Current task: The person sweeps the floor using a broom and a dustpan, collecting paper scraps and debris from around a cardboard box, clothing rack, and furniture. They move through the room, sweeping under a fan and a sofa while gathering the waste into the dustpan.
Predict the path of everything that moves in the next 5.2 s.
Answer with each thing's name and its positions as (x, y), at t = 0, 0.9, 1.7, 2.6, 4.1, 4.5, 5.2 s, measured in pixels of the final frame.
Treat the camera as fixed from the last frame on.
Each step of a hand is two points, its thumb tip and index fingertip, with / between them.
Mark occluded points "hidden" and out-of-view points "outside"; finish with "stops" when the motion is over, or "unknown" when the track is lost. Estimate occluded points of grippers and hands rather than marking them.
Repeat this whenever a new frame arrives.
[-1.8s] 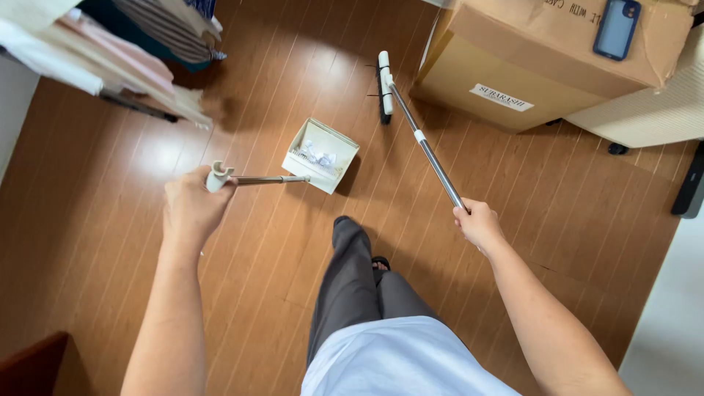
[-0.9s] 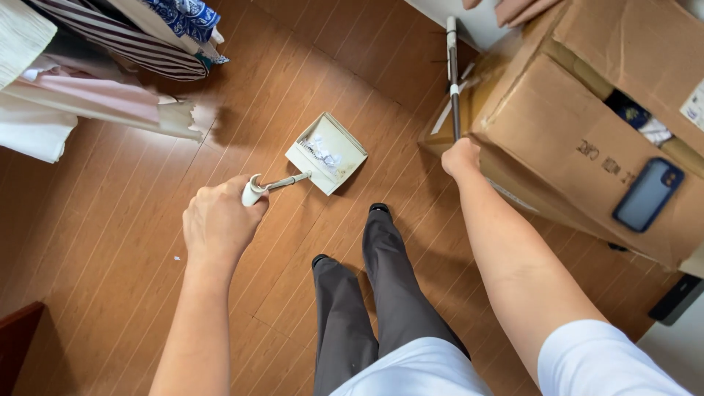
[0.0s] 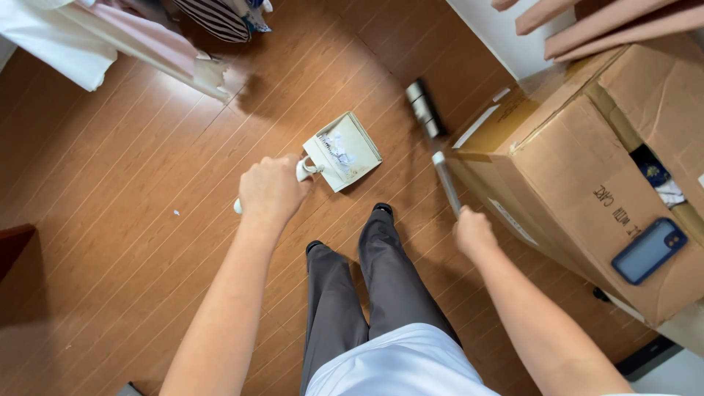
long-handled broom: (437, 155) (417, 41) (355, 124) (336, 179) outside (326, 52) (256, 39)
white long-handled dustpan: (341, 153) (278, 174) (218, 261) (196, 297) (244, 137) (241, 136) (223, 164)
left hand: (308, 175)/(295, 171) (174, 263)/(159, 261) (119, 334)/(103, 327) (137, 373)/(131, 369) (195, 224)/(188, 231) (197, 227)/(190, 235) (209, 254)/(205, 262)
right hand: (461, 223)/(463, 215) (441, 96)/(447, 92) (413, 177)/(412, 154) (420, 216)/(422, 199) outside (412, 22)/(406, 15) (321, 34)/(325, 29)

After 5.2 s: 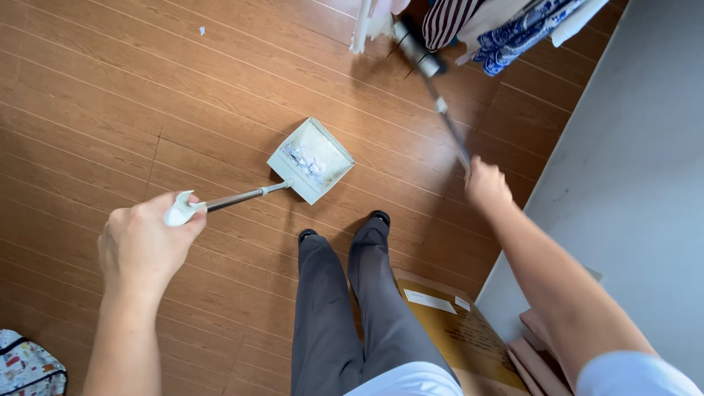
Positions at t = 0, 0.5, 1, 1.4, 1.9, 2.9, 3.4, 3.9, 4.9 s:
long-handled broom: (439, 102) (424, 149) (376, 184) (424, 148) (287, 222) outside (175, 39) (171, 105) (117, 182)
white long-handled dustpan: (309, 163) (269, 172) (240, 188) (199, 206) (130, 241) (13, 115) outside outside outside
left hand: (202, 208)/(188, 203) (228, 191)/(212, 187) (217, 214)/(206, 205) (61, 263)/(63, 262) (69, 267)/(59, 270) outside outside outside outside
right hand: (468, 170)/(473, 170) (504, 225)/(505, 210) (455, 248)/(455, 234) (450, 217)/(457, 216) (349, 287)/(351, 266) (264, 1)/outside (267, 25)/(263, 20) (245, 100)/(243, 92) (174, 182)/(180, 178)

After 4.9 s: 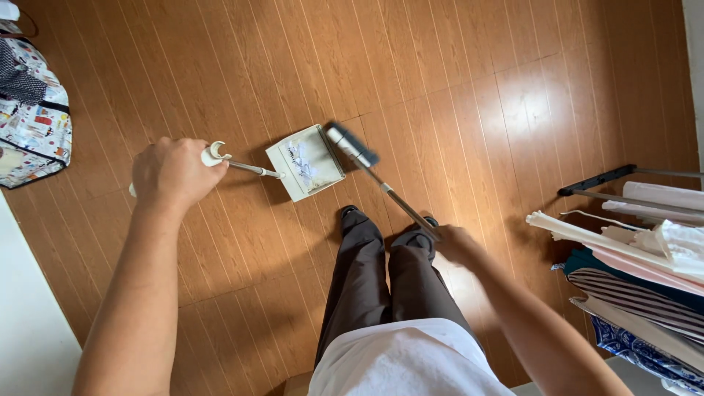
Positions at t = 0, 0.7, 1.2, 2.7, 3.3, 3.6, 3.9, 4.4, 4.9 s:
long-handled broom: (384, 186) (591, 200) (650, 158) outside outside outside outside outside outside
white long-handled dustpan: (304, 164) (505, 102) (648, 41) outside outside outside outside outside outside
left hand: (224, 165)/(211, 166) (429, 56)/(412, 44) outside outside outside outside outside outside outside
right hand: (437, 245)/(433, 238) (589, 283)/(591, 276) (621, 215)/(627, 213) outside outside outside outside outside outside

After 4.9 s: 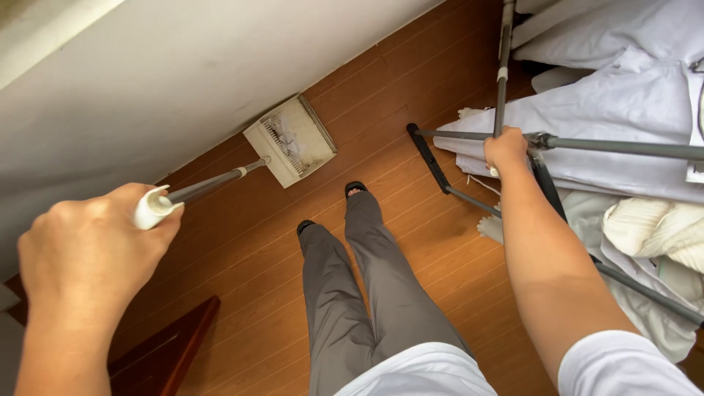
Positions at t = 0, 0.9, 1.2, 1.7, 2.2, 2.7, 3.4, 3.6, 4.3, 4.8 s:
long-handled broom: (503, 68) (377, 159) (301, 225) (234, 266) (207, 343) (1, 354) outside outside (61, 341) (134, 316)
white long-handled dustpan: (289, 142) (215, 268) (173, 343) outside outside outside outside outside outside outside
left hand: (167, 201)/(147, 208) outside outside outside outside outside outside outside outside outside
right hand: (490, 140)/(497, 133) (437, 228)/(434, 200) (363, 281)/(362, 261) (326, 286)/(308, 257) (267, 329)/(257, 310) (42, 303)/(31, 289) outside outside outside (96, 267)/(98, 271)

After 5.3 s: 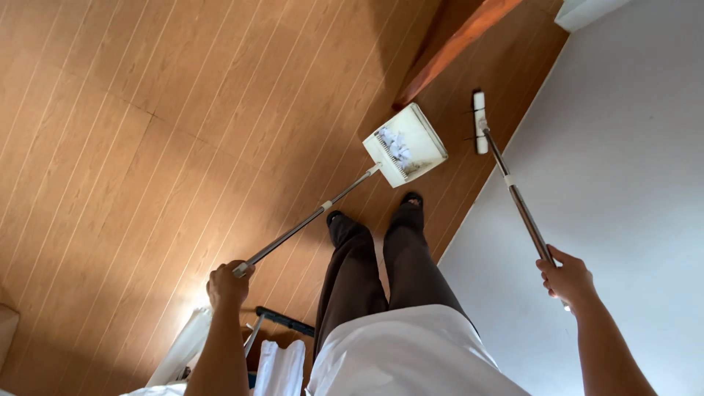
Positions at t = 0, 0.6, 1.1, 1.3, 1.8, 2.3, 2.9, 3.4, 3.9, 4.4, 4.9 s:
long-handled broom: (507, 178) (423, 180) (378, 66) (400, 3) (339, 15) (353, 21) outside outside outside outside outside
white long-handled dustpan: (404, 146) (303, 166) (235, 33) outside outside outside outside outside outside outside outside
left hand: (252, 265)/(247, 266) (157, 239)/(151, 246) (106, 60)/(93, 72) outside outside outside outside outside outside outside outside
right hand: (539, 264)/(546, 248) (478, 244)/(477, 233) (408, 140)/(413, 131) (413, 77)/(419, 74) (382, 75)/(376, 69) (357, 86)/(363, 73) (333, 19)/(344, 9) (219, 41)/(226, 39) outside outside outside

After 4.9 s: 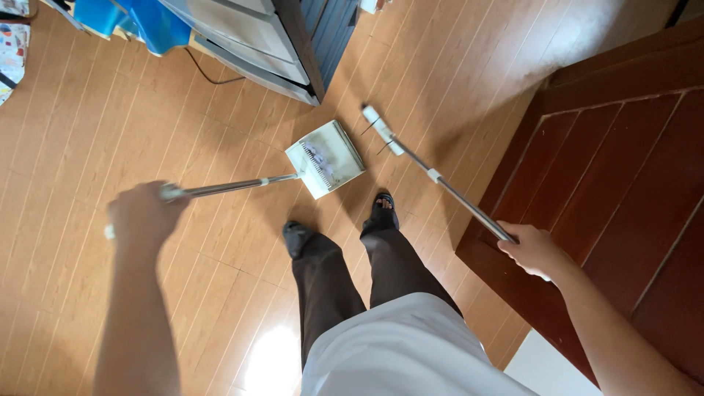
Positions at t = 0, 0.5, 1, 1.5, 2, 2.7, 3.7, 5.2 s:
long-handled broom: (432, 174) (389, 152) (281, 161) (220, 178) (239, 162) (350, 204) (449, 35) (500, 161)
white long-handled dustpan: (323, 161) (194, 156) (115, 140) (115, 139) (117, 142) (188, 144) (391, 82) (429, 76)
left hand: (190, 197)/(174, 194) (11, 174)/outside (61, 140)/(50, 136) (68, 130)/(71, 129) (83, 142)/(71, 140) (74, 149)/(68, 145) (321, 118)/(305, 121) (321, 107)/(307, 102)
right hand: (500, 245)/(494, 224) (400, 214)/(405, 222) (285, 219)/(292, 222) (252, 237)/(258, 231) (261, 224)/(266, 220) (405, 282)/(409, 291) (482, 93)/(478, 85) (519, 244)/(516, 249)

